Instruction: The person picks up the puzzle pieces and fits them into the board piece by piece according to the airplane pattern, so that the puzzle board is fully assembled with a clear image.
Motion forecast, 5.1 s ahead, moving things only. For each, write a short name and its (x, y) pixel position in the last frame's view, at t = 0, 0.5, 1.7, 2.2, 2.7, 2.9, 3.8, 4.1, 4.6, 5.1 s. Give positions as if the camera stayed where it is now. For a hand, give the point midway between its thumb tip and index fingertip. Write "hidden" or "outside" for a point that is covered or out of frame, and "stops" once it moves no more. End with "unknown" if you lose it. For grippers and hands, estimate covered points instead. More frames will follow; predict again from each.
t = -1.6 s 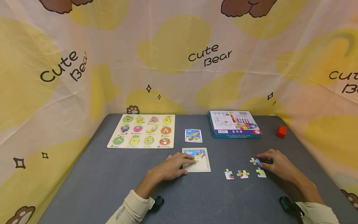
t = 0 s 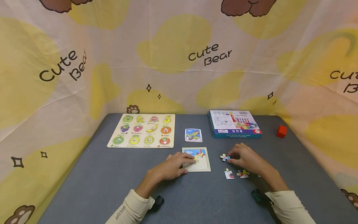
blue jigsaw piece: (225, 157) (210, 157) (202, 159) stops
white jigsaw piece with red spot: (229, 174) (229, 174) (229, 174) (229, 174) (229, 174) (229, 174) (229, 174) (229, 174) (229, 173) (219, 169)
right hand: (226, 160) (211, 160) (200, 160) (201, 159) (202, 161) (203, 161) (227, 176) (228, 176) (228, 177) (219, 172)

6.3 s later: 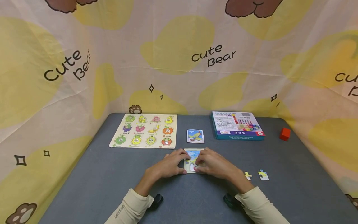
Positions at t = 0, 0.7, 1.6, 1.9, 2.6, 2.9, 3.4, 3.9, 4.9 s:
right hand: (193, 168) (190, 168) (189, 167) (189, 167) (198, 163) (211, 162) (231, 165) (243, 175) (244, 179)

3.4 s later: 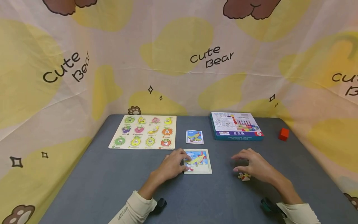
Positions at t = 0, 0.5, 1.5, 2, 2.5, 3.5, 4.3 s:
red, yellow and white jigsaw piece: (244, 177) (244, 176) (244, 177) (243, 176) (231, 170) (204, 168) (197, 168)
right hand: (231, 165) (242, 176) (244, 180) (243, 179) (231, 174) (206, 169) (198, 169)

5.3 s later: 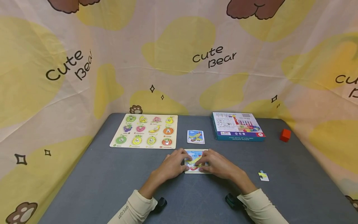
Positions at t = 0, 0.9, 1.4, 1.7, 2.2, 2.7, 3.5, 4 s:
right hand: (196, 169) (197, 166) (198, 166) (204, 166) (225, 166) (246, 170) (263, 179) (263, 179)

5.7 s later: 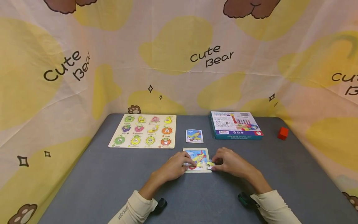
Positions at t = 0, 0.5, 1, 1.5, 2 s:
right hand: (210, 167) (205, 167) (203, 167) stops

